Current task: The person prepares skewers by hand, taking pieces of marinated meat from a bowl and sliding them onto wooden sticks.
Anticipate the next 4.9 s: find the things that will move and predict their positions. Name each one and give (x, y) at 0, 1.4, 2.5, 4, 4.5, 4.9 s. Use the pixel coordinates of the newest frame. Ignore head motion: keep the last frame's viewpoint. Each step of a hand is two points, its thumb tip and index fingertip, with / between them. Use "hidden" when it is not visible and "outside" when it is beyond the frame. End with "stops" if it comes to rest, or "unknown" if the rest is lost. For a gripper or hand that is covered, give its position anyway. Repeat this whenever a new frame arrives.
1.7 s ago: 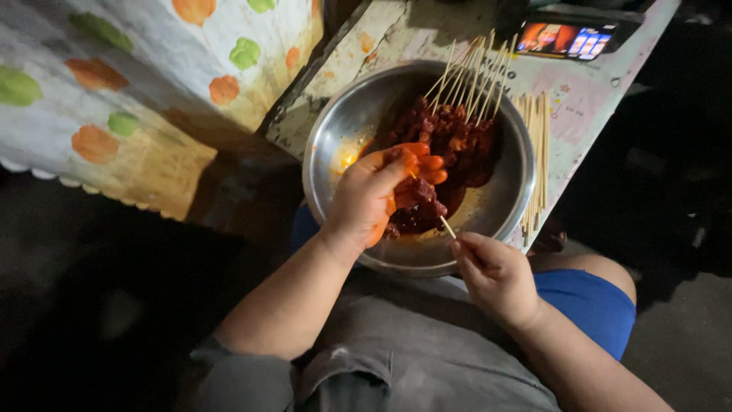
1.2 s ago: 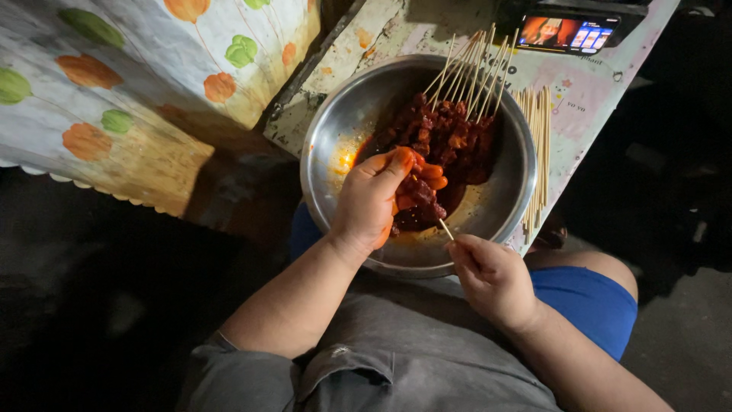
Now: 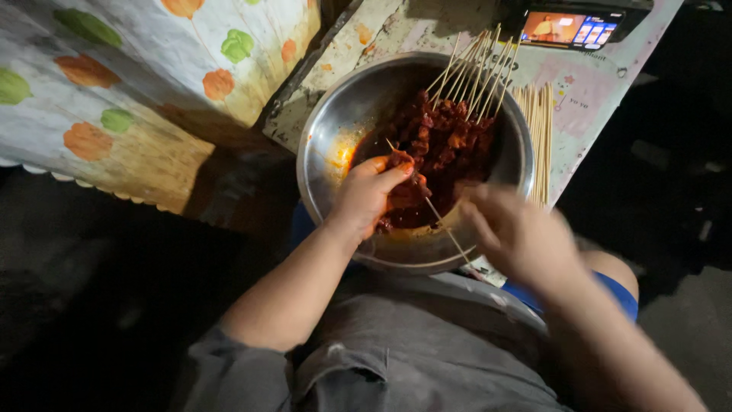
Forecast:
left hand: (407, 166)/(416, 165) (418, 169)/(422, 165) (419, 170)/(424, 168) (410, 161)/(418, 159) (256, 88)/(253, 105) (270, 83)/(282, 82)
right hand: (466, 211)/(467, 201) (440, 220)/(443, 216) (448, 225)/(449, 221) (454, 227)/(454, 226) (462, 235)/(462, 230) (469, 247)/(464, 233)

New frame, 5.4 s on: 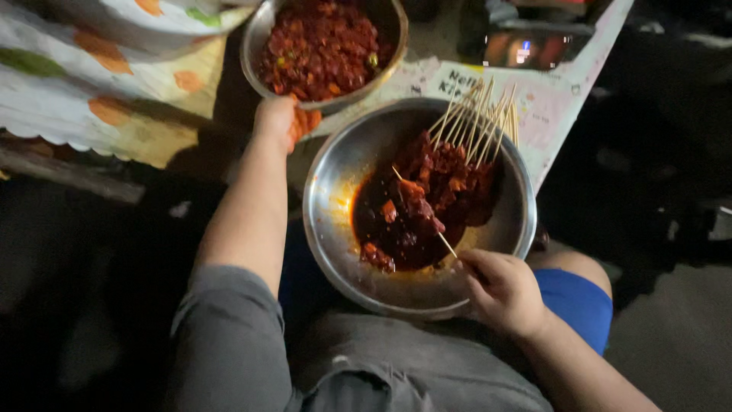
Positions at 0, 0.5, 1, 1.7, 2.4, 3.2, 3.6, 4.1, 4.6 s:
wooden skewer loaded with meat: (427, 215) (442, 196) (434, 207) (439, 207) (438, 211) (418, 228) stops
dark red meat piece: (377, 256) (377, 256) (377, 256) (377, 248) (358, 181) (372, 177) (374, 183) (354, 166) (358, 172)
left hand: (294, 90)/(305, 95) (371, 216)/(372, 213) (359, 240)/(364, 239) (374, 249)/(372, 240) (360, 171)/(368, 162) (368, 171)/(383, 151) (380, 192)/(391, 171) (359, 159)/(374, 155) (371, 169)/(381, 163)
right hand: (465, 273)/(459, 256) (462, 251)/(452, 237) (459, 258)/(450, 247) (460, 258)/(450, 249) (458, 261)/(450, 256) (447, 271)/(443, 265) (452, 268)/(446, 262) (446, 274)/(441, 266) (445, 272)/(443, 264)

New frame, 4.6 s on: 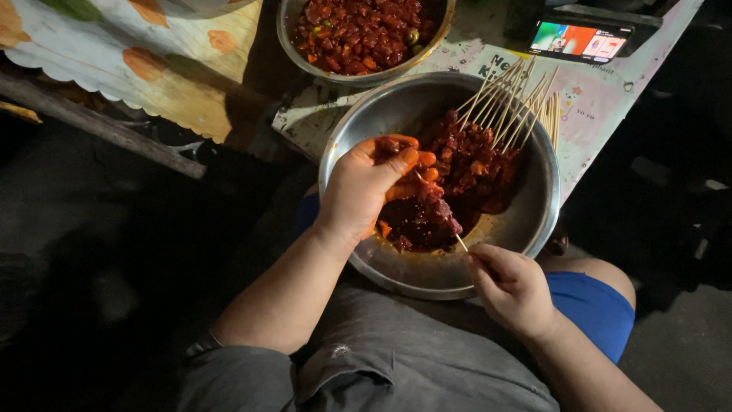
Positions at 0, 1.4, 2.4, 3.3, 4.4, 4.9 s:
wooden skewer loaded with meat: (444, 216) (444, 217) (443, 213) (440, 199) (440, 213) (440, 216)
dark red meat piece: (395, 149) (419, 182) (419, 175) (422, 165) (411, 168) (416, 176)
left hand: (404, 149)/(414, 144) (419, 172)/(434, 169) (426, 183)/(437, 166) (451, 215)/(461, 193) (423, 177)/(432, 162) (433, 195)/(441, 187)

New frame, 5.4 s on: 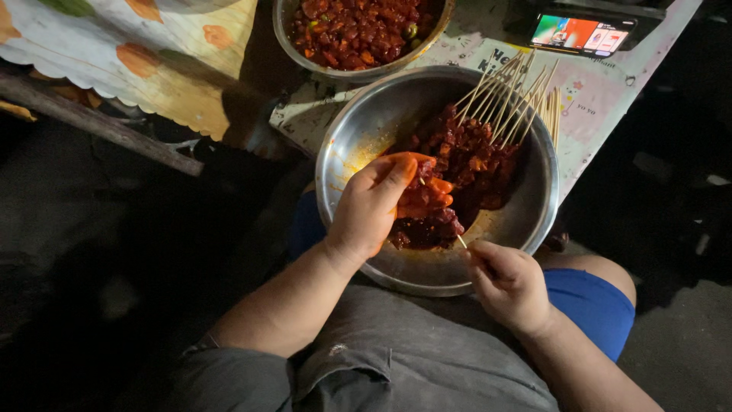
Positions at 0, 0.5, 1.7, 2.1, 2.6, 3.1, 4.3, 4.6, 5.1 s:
wooden skewer loaded with meat: (441, 213) (443, 214) (441, 216) (442, 210) (442, 209) (492, 179) hidden hidden hidden
dark red meat piece: (420, 175) (419, 176) (413, 177) (417, 170) (418, 168) (448, 142) hidden hidden hidden
left hand: (406, 165)/(430, 164) (404, 161)/(424, 161) (421, 175)/(431, 179) (441, 192)/(451, 187) (456, 220)/(458, 201) (400, 232)/(386, 204) (409, 234)/(400, 214) (408, 234)/(400, 216) (382, 184)/(386, 177)
right hand: (468, 261)/(468, 247) (466, 262)/(466, 249) (468, 261)/(469, 252) (467, 257)/(466, 250) (467, 257)/(465, 254) (541, 221)/(529, 211) (543, 170)/(550, 176) (548, 154)/(557, 166) (601, 151)/(598, 157)

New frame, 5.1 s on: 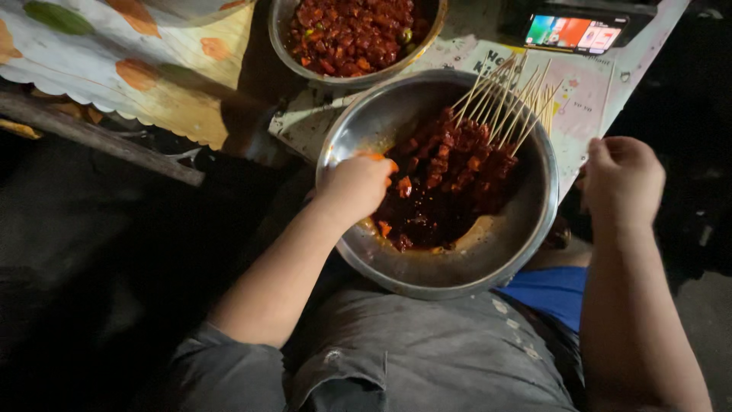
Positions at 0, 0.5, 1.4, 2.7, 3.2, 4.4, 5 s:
thin wooden skewer: (605, 109) (594, 152) (490, 191) (443, 214) (443, 213) (446, 213) (449, 204)
orange meat chunk: hidden hidden hidden (407, 162) (410, 170) (443, 209) (449, 208)
left hand: (381, 181)/(384, 175) (387, 206)/(398, 201) (396, 176)/(394, 173) (412, 149)/(426, 149) (418, 164)/(427, 162) (448, 201)/(454, 205) (389, 203)/(387, 193)
right hand: (596, 144)/(593, 150) (605, 216)/(593, 208) (512, 252)/(498, 247) (467, 270)/(469, 261) (467, 263)/(472, 261) (466, 266)/(472, 257) (474, 265)/(476, 257)

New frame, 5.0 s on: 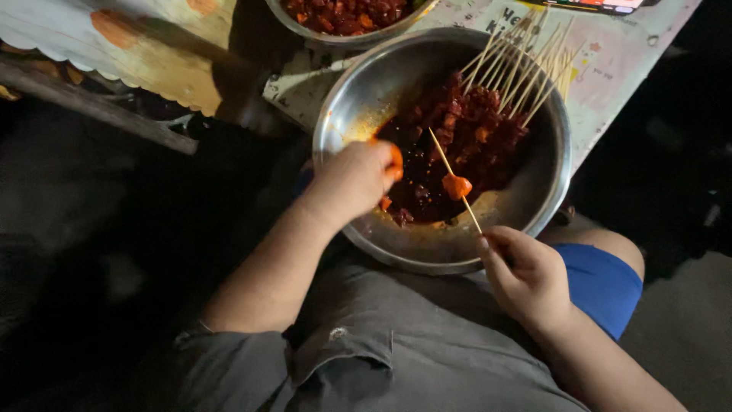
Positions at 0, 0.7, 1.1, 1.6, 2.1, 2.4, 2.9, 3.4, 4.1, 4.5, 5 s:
thin wooden skewer: (456, 183) (460, 182) (460, 185) (454, 183) (455, 185) (458, 184) (447, 192) (440, 205) (448, 192) (449, 199) (450, 201)
orange meat chunk: (456, 187) (460, 187) (460, 188) (454, 186) (455, 186) (456, 187) (448, 196) (443, 211) (450, 194) stops
small red meat piece: hidden (396, 193) (413, 150) (414, 143) (406, 136) (411, 125) (412, 137) (418, 166) (429, 145) (430, 157) (429, 162)
left hand: (393, 180)/(391, 170) (394, 192)/(392, 190) (405, 145)/(413, 124) (413, 146)/(425, 127) (406, 128)/(416, 116) (402, 115)/(415, 107) (405, 126)/(416, 119) (411, 156)/(419, 149) (416, 133)/(442, 133) (425, 144)/(446, 142) (427, 148)/(445, 150)
right hand: (481, 247)/(482, 238) (484, 246)/(481, 236) (483, 250)/(476, 238) (479, 243)/(473, 237) (480, 246)/(473, 236) (479, 245)/(474, 237) (474, 252)/(473, 240) (471, 259)/(473, 250) (475, 247)/(472, 240) stops

